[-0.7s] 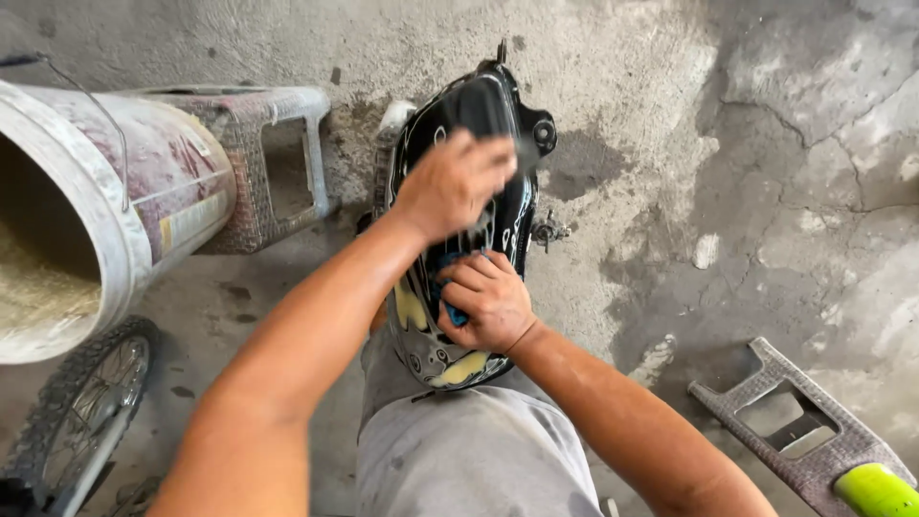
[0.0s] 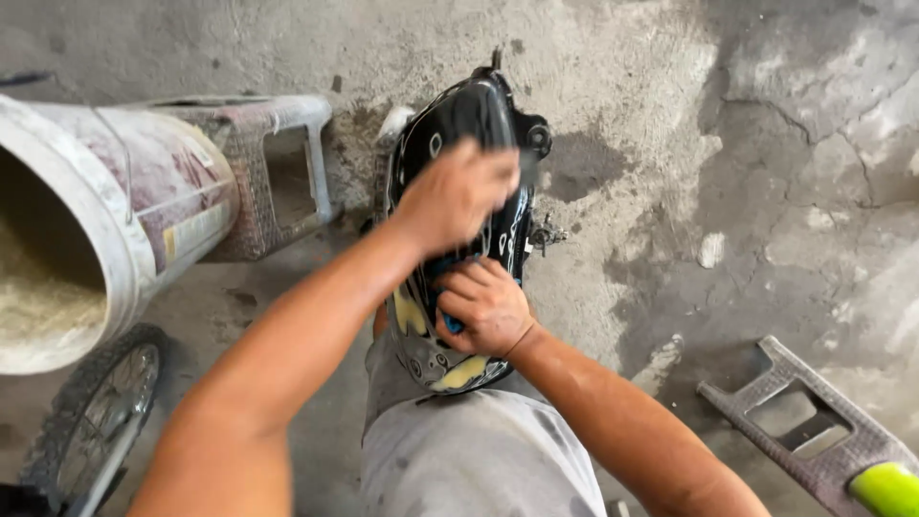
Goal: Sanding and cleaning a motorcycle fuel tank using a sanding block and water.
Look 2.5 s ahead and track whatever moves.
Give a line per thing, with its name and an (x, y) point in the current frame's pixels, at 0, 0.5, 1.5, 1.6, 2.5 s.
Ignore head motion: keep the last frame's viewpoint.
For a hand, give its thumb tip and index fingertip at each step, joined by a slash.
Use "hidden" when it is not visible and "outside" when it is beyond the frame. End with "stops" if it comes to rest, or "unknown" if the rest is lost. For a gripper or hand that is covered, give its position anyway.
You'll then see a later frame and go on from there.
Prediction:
dark sanding block: (517, 169) (503, 197) (476, 193) (470, 192) (415, 183)
blue cloth: (452, 307) (454, 320) (455, 311) (450, 298) (463, 158)
black motorcycle fuel tank: (467, 241) (466, 232) (466, 231) (468, 240) (456, 258)
left hand: (500, 177)/(512, 166) (488, 198)/(508, 185) (459, 220)/(466, 195) (446, 176)/(448, 153) (425, 215)/(413, 191)
right hand: (443, 308)/(449, 299) (444, 315)/(448, 302) (445, 326)/(448, 314) (444, 325)/(446, 312) (457, 210)/(445, 170)

